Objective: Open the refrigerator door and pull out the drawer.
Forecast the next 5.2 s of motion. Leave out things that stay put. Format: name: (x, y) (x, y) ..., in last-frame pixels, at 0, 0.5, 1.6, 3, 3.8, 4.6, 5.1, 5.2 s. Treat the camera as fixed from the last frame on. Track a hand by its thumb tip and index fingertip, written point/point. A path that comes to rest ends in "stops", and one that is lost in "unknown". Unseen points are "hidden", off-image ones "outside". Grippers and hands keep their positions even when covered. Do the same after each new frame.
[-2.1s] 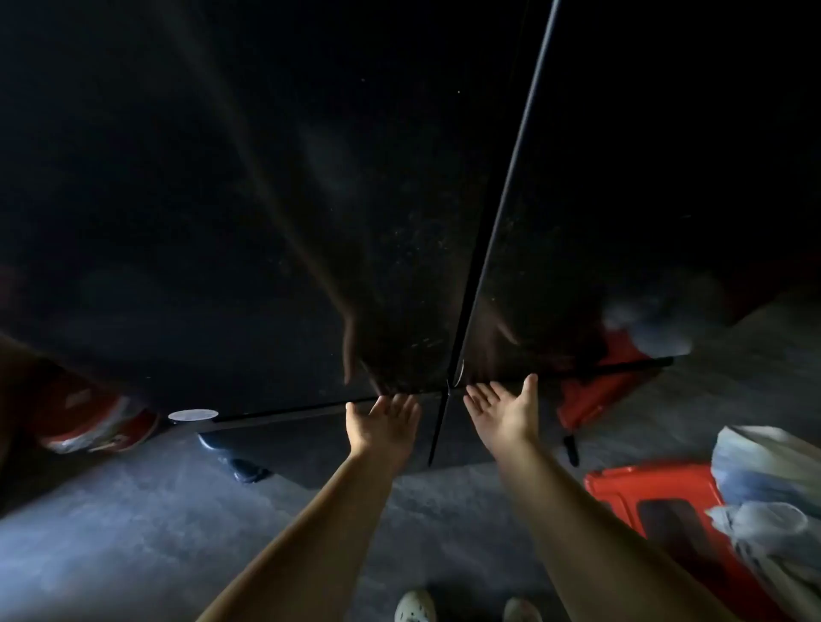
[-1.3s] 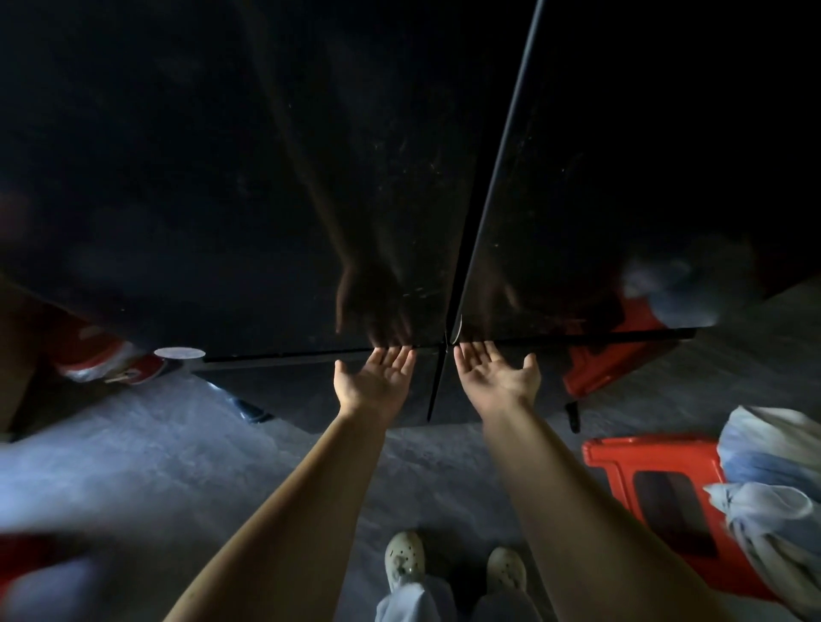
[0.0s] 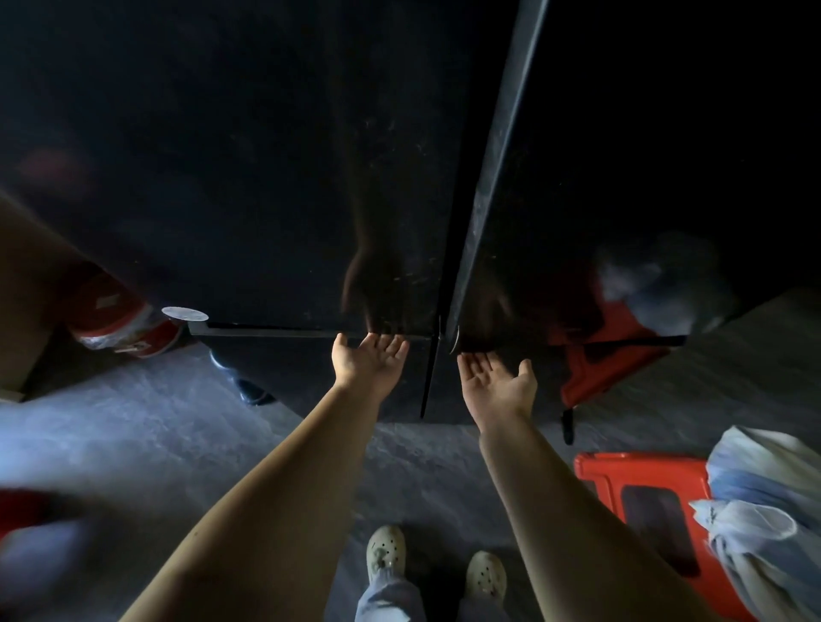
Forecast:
black refrigerator door: (263, 167) (264, 160) (204, 217) outside outside outside stops
black refrigerator door: (648, 173) (683, 185) (735, 266) (465, 477) (465, 477) (465, 477) outside outside
left hand: (348, 334)/(385, 336) (338, 355)/(381, 355) (288, 483)/(335, 463) outside outside (285, 455)/(216, 382) (461, 398)/(447, 312) (467, 395)/(458, 311)
right hand: (520, 356)/(478, 350) (530, 370)/(486, 363) (569, 495)/(528, 481) (99, 583)/(52, 527) outside (424, 375)/(412, 296) (493, 432)/(478, 356) (501, 440)/(485, 368)

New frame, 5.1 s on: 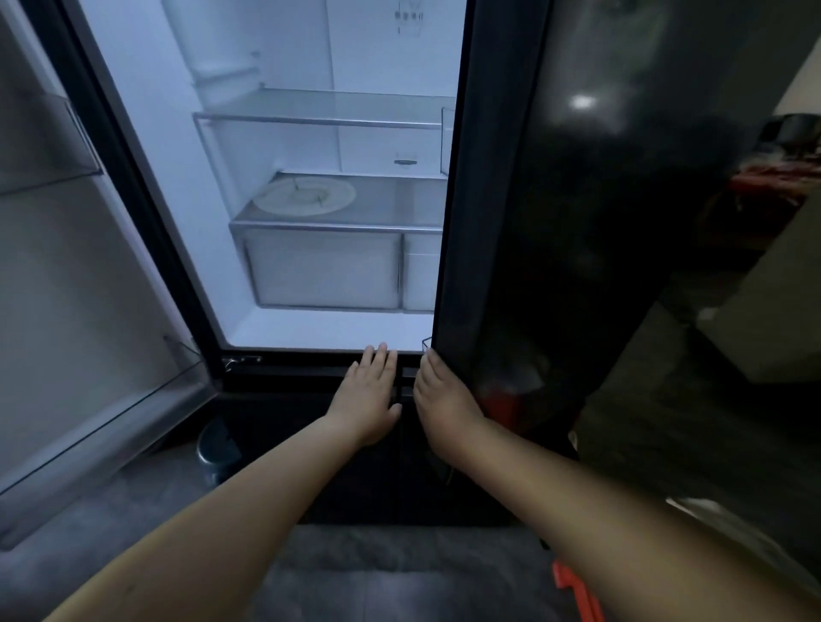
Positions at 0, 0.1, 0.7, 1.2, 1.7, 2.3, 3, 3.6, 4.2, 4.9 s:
black refrigerator door: (571, 218) (572, 222) (599, 252) (743, 327) (801, 321) (818, 303) (815, 310) outside (603, 351) (603, 351)
left hand: (401, 399)/(392, 345) (405, 398)/(399, 345) (428, 403)/(456, 379) (497, 492)/(548, 456) (585, 491)/(652, 472) (706, 516)/(764, 479) (729, 516)/(785, 477) (658, 493)/(688, 441) (464, 341)/(463, 300) (345, 267)/(333, 249)
right hand: (419, 415)/(409, 368) (424, 419)/(413, 374) (468, 448)/(477, 438) (558, 552)/(569, 509) (654, 562)/(698, 522) (781, 585)/(809, 534) outside (784, 532)/(806, 482) (501, 358)/(510, 325) (383, 255)/(386, 224)

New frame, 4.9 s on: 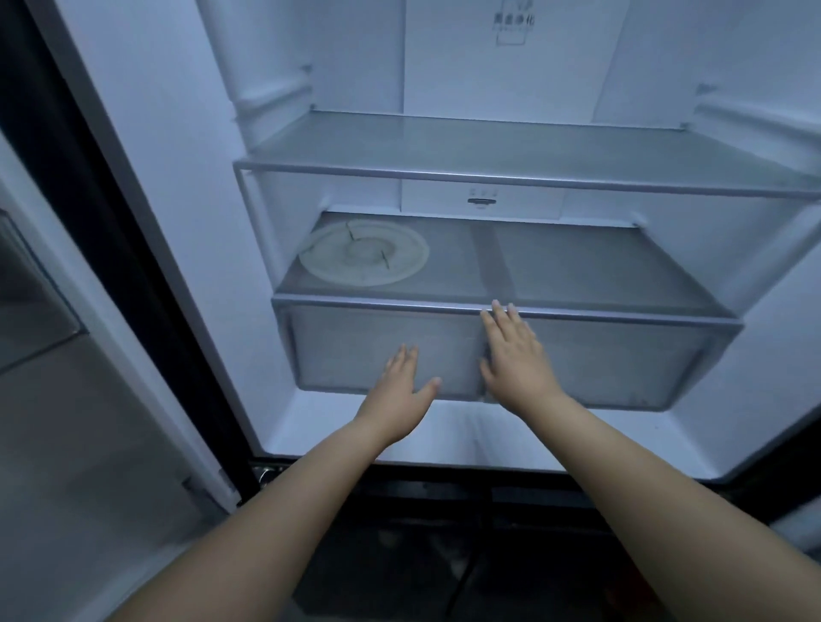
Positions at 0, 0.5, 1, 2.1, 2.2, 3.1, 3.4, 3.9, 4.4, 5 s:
clear plastic fridge drawer: (378, 350) (378, 350) (388, 350) (389, 366) (390, 367) (376, 387) (375, 393) (381, 412) (393, 425) (402, 432)
clear plastic fridge drawer: (597, 363) (597, 363) (597, 363) (614, 361) (615, 361) (629, 408) (635, 421) (649, 423) (667, 438) (673, 440)
left hand: (437, 377)/(414, 341) (420, 330)/(444, 341) (417, 337)/(458, 333) (419, 359)/(454, 345) (419, 361)/(453, 345) (414, 399)/(453, 389) (415, 406)/(451, 395) (430, 449)/(457, 433) (455, 463)/(463, 433) (481, 444)/(491, 421)
right hand: (484, 353)/(488, 307) (520, 351)/(500, 308) (513, 348)/(500, 306) (584, 341)/(550, 336) (585, 344)/(551, 337) (610, 404)/(570, 393) (616, 428)/(574, 412) (621, 443)/(581, 426) (623, 457)/(591, 443) (636, 464)/(623, 437)

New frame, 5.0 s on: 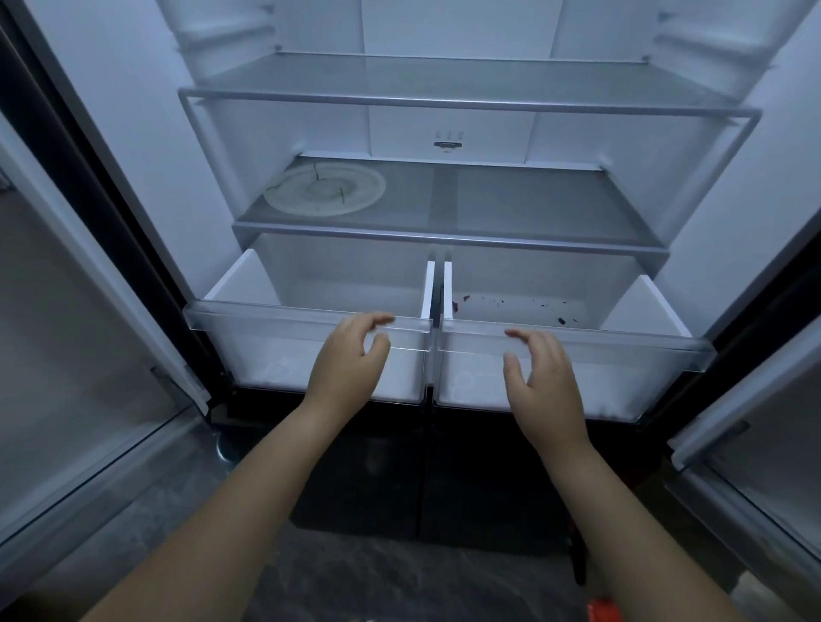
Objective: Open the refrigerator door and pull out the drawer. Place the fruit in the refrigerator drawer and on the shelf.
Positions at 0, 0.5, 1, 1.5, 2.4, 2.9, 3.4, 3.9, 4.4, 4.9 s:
left hand: (378, 332)/(392, 316) (408, 350)/(391, 309) (392, 356)/(376, 312) outside unknown
right hand: (511, 353)/(506, 332) (500, 371)/(503, 327) (482, 362)/(498, 321) outside unknown

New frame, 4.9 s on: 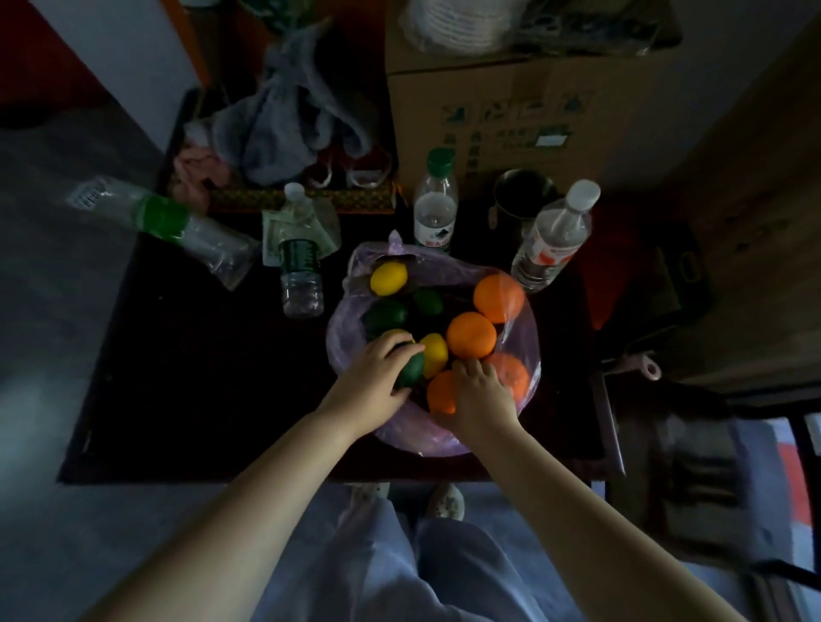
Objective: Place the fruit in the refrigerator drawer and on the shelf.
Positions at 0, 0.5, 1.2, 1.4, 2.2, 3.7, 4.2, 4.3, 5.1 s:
green lime: (407, 365) (405, 349) outside hidden hidden hidden hidden hidden hidden
orange: (446, 392) (457, 365) outside hidden hidden hidden hidden hidden hidden
left hand: (408, 385)/(422, 341) (408, 372)/(426, 324) outside unknown
right hand: (431, 409)/(454, 359) (428, 381)/(481, 331) unknown

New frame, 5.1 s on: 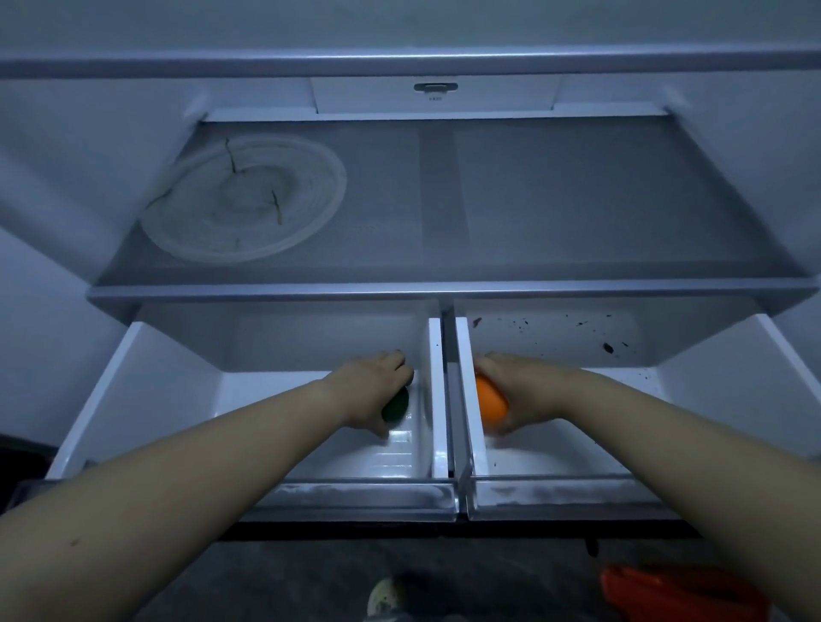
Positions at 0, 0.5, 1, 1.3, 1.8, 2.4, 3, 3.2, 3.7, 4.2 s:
green lime: (394, 403) (398, 427) (398, 427) hidden hidden hidden hidden hidden hidden hidden
orange: (488, 403) (515, 436) hidden hidden hidden hidden hidden hidden hidden hidden
left hand: (385, 435)/(401, 380) (389, 378)/(370, 322) outside unknown
right hand: (488, 436)/(461, 370) (484, 364)/(472, 290) outside/(314, 456) unknown

